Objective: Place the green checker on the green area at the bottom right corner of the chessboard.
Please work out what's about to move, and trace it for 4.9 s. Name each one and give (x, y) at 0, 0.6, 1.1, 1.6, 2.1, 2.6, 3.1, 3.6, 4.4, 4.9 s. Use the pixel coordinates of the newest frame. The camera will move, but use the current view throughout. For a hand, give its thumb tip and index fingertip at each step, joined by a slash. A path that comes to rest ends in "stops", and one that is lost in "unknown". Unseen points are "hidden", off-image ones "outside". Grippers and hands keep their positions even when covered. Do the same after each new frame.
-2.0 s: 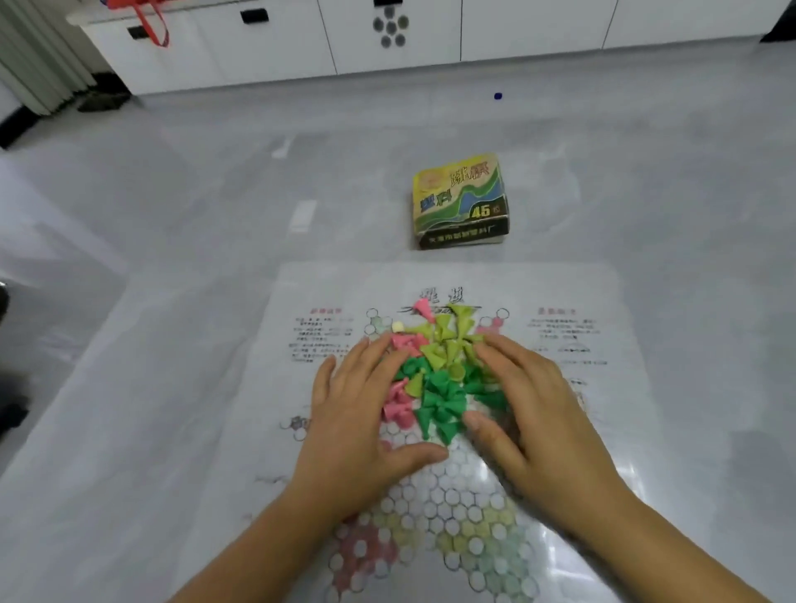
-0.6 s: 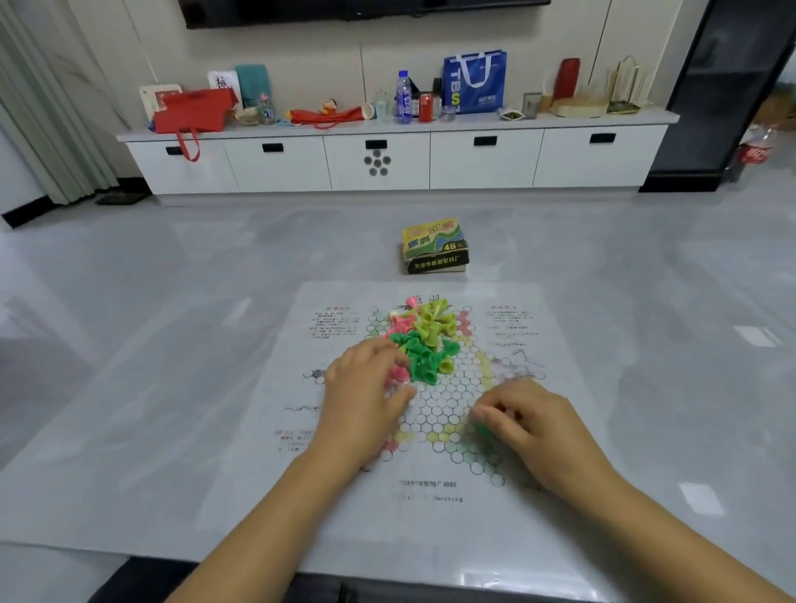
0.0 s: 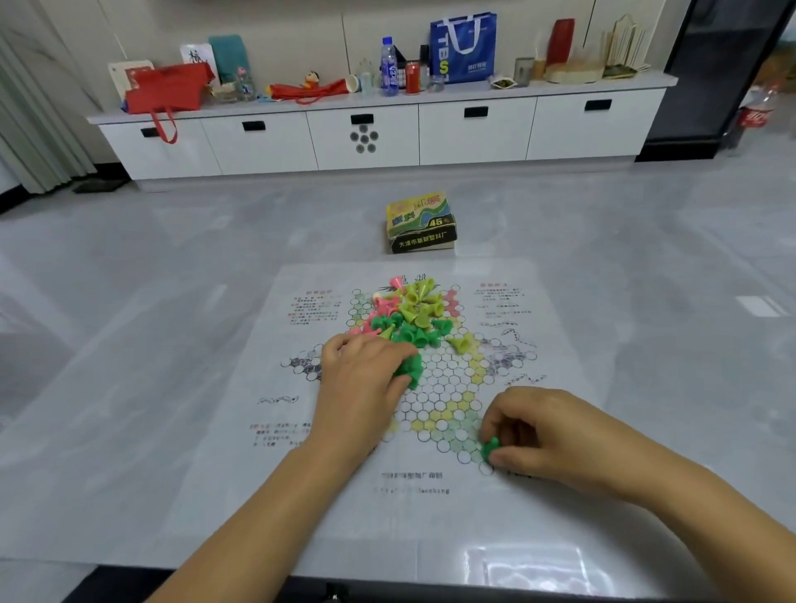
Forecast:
green cone checker: (490, 449) (488, 467) stops
green cone checker: hidden hidden hidden (497, 400) (496, 419) (486, 444) stops
green cone checker: hidden (440, 378) (440, 378) (440, 378) (440, 378) (440, 378) (427, 370) (464, 381) (481, 424) (482, 423)
green cone checker: hidden hidden hidden (430, 423) (430, 418) (419, 406) stops
left hand: (412, 380)/(417, 361) (397, 367)/(405, 360) (403, 373)/(407, 367) (441, 424)/(446, 402) (430, 412)/(436, 400) (417, 402)/(422, 376) (407, 392)/(417, 378) (423, 404)/(421, 376) stops
right hand: (480, 450)/(474, 434) (480, 368)/(476, 368) (443, 319)/(429, 299) (500, 400)/(488, 393) (492, 417)/(487, 412) (487, 443)/(474, 433) (433, 357)/(438, 344) (475, 371)/(464, 364) (487, 410)/(469, 401) (495, 403)/(474, 399)

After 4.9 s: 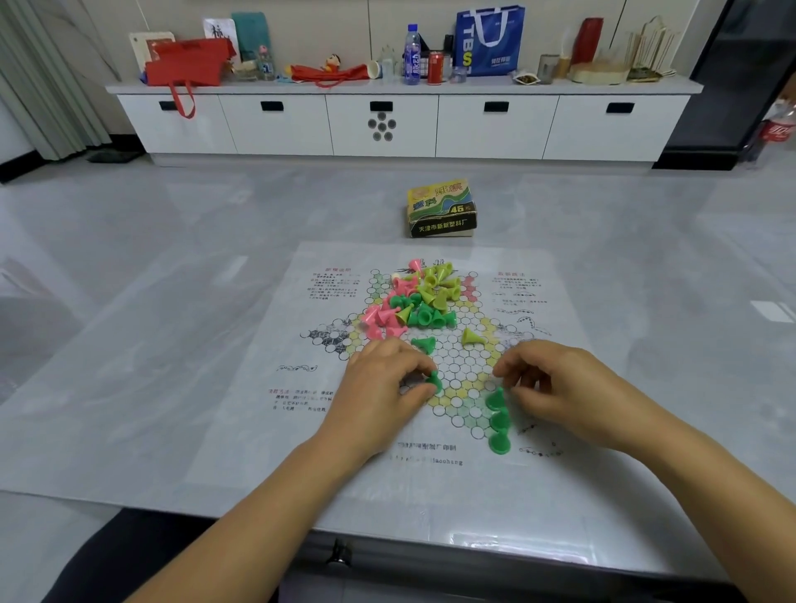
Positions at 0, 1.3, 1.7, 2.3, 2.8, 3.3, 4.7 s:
green cone checker: (433, 382) (476, 429) stops
green cone checker: (424, 344) (424, 344) (436, 352) (457, 410) (458, 416) stops
green cone checker: hidden hidden (472, 331) (472, 331) (506, 338) (525, 343) (491, 383)
left hand: (440, 377)/(440, 358) (415, 336)/(421, 315) (437, 348)/(443, 330) (467, 411)/(482, 393) (466, 413)/(467, 386) (388, 331)/(388, 323) (383, 355)/(381, 349)
right hand: (509, 383)/(490, 377) (509, 368)/(498, 361) (508, 371)/(497, 362) (506, 370)/(498, 363) (512, 348)/(504, 343) (523, 340)/(513, 329) (505, 357)/(499, 348)

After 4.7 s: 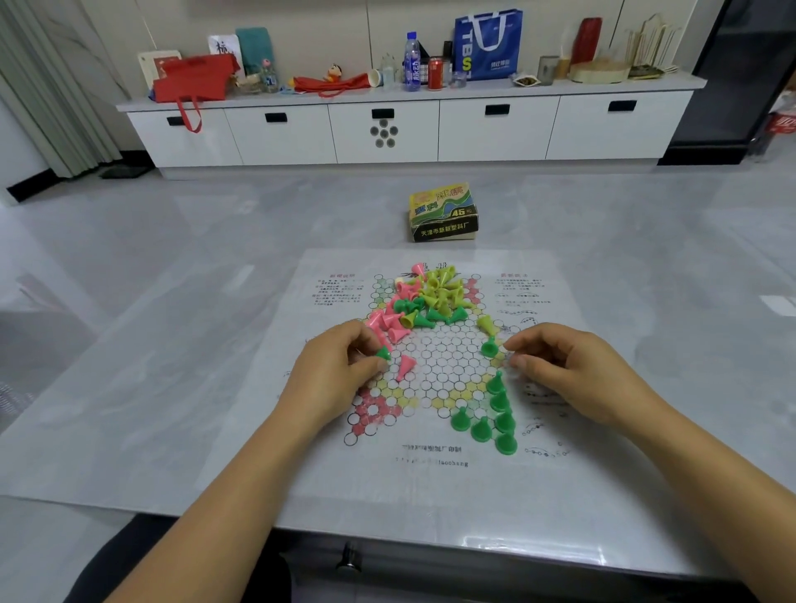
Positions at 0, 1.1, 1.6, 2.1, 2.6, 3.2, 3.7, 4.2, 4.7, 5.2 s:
green cone checker: (383, 356) (441, 405) stops
green cone checker: (489, 348) (489, 348) (504, 360) (540, 359) (495, 356) (477, 388) stops
green cone checker: hidden hidden hidden hidden hidden hidden hidden (458, 315) (458, 315) (438, 315)
pink cone checker: (405, 366) hidden hidden (414, 337) (442, 335) (442, 335) (442, 335) (442, 335) hidden hidden
left hand: (388, 358)/(385, 352) (442, 408)/(450, 394) (416, 386)/(441, 377) (398, 349)/(405, 337) (402, 357)/(407, 345) (406, 358)/(410, 348) (407, 360)/(410, 350) (425, 352)/(440, 338) (425, 345)/(435, 343) (407, 344)/(408, 336)
right hand: (508, 357)/(502, 348) (510, 348)/(498, 338) (506, 345)/(491, 344) (534, 355)/(523, 341) (486, 348)/(489, 340) (469, 376)/(468, 373) (466, 378)/(469, 372) (509, 332)/(500, 336) (510, 329)/(498, 331) (453, 304)/(443, 298)

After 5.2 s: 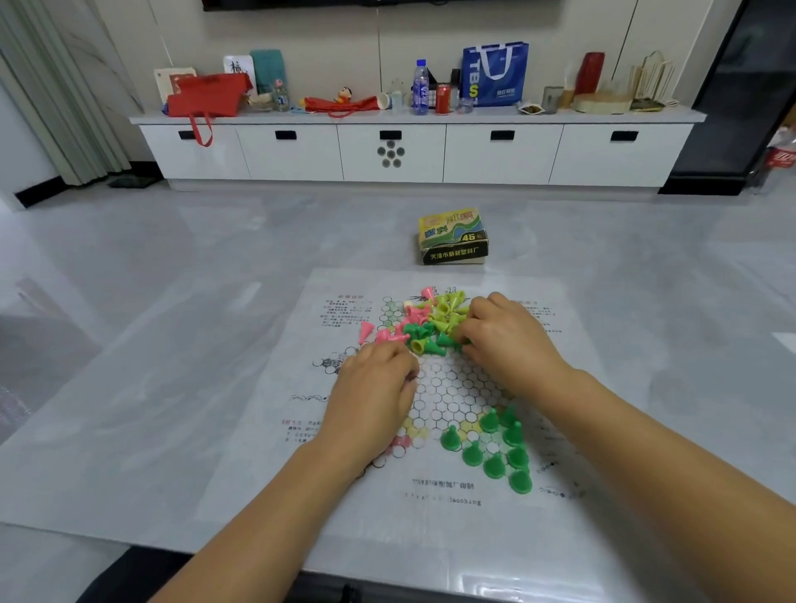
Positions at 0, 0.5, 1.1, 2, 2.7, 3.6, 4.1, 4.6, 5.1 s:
green cone checker: (448, 341) (502, 410) (490, 439) stops
green cone checker: hidden hidden hidden (433, 348) (433, 373) (470, 426) stops
left hand: (417, 370)/(418, 362) (417, 374)/(417, 364) (416, 376)/(417, 365) (414, 358)/(423, 340) (429, 380)/(436, 377) (452, 403)/(472, 405) (444, 404)/(473, 407) (393, 354)/(410, 351) (400, 363)/(411, 344)
right hand: (464, 330)/(453, 324) (499, 407)/(496, 405) (483, 431)/(483, 427) (502, 396)/(501, 407) (530, 374)/(525, 378) (526, 381)/(519, 384) (525, 382)/(519, 386) (525, 375)/(507, 369) (431, 335)/(435, 321)

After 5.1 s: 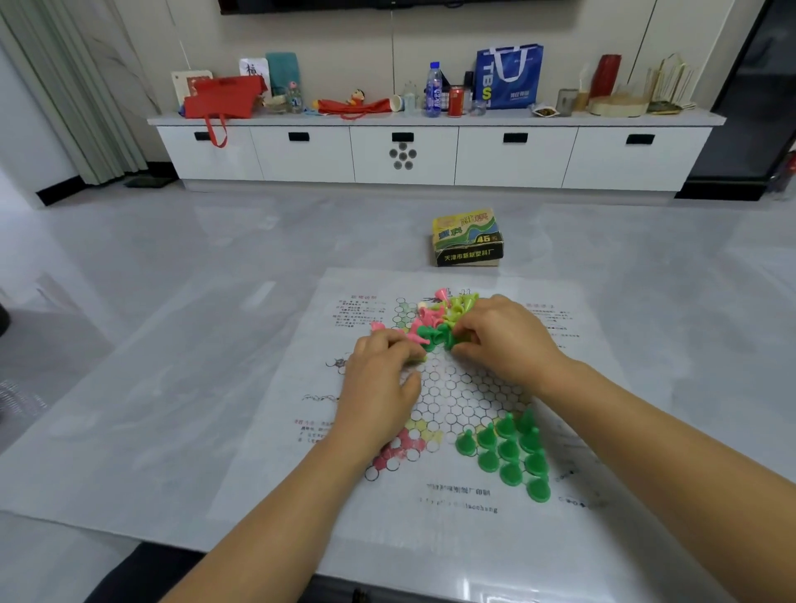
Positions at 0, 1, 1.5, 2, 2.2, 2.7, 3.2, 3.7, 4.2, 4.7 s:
green cone checker: (450, 338) (529, 397) (525, 402) stops
green cone checker: hidden hidden hidden hidden hidden hidden (463, 389) (475, 395) (503, 390) (500, 396)
left hand: (414, 365)/(425, 347) (422, 367)/(426, 350) (423, 368)/(426, 348) (449, 359)/(452, 317) (445, 359)/(444, 329) (457, 391)/(468, 387) (462, 385)/(471, 371) (465, 384)/(460, 376) (465, 382)/(467, 368) (470, 386)/(477, 371)
right hand: (446, 338)/(449, 324) (531, 394)/(512, 378) (526, 401)/(518, 393) (534, 384)/(523, 376) (535, 383)/(525, 375) (536, 382)/(529, 378) (534, 379)/(528, 377) (479, 389)/(456, 384) (514, 377)/(492, 371) (526, 377)/(496, 383)

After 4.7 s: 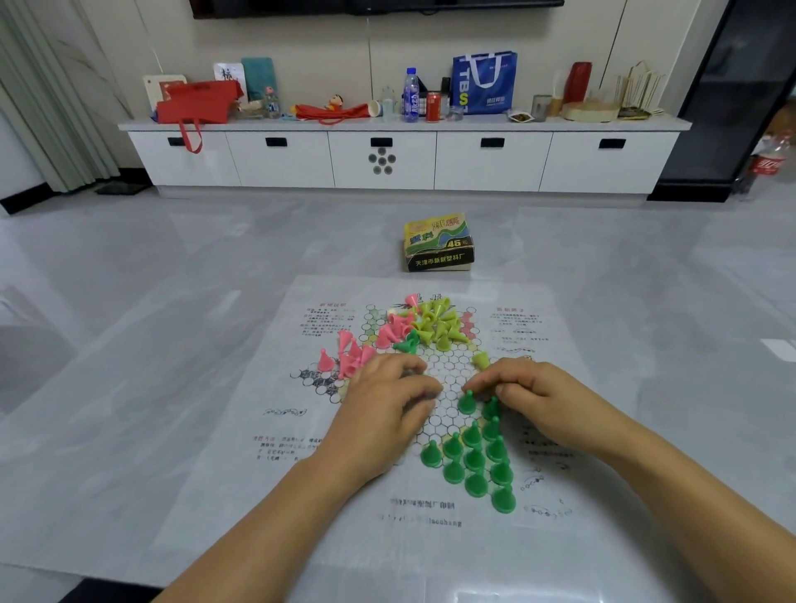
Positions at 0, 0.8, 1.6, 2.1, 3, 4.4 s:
green cone checker: hidden hidden (401, 341) (470, 383) (445, 419) (449, 424)
green cone checker: hidden hidden (379, 354) (386, 371) (407, 390) (425, 407)
left hand: (436, 394)/(444, 378) (423, 384)/(427, 367) (370, 356)/(383, 324) (382, 360)/(391, 341) (415, 385)/(420, 367) (434, 414)/(439, 392)
right hand: (493, 382)/(461, 390) (494, 390)/(466, 401) (404, 328)/(400, 312) (474, 374)/(461, 364) (440, 405)/(435, 398) (439, 412)/(445, 412)

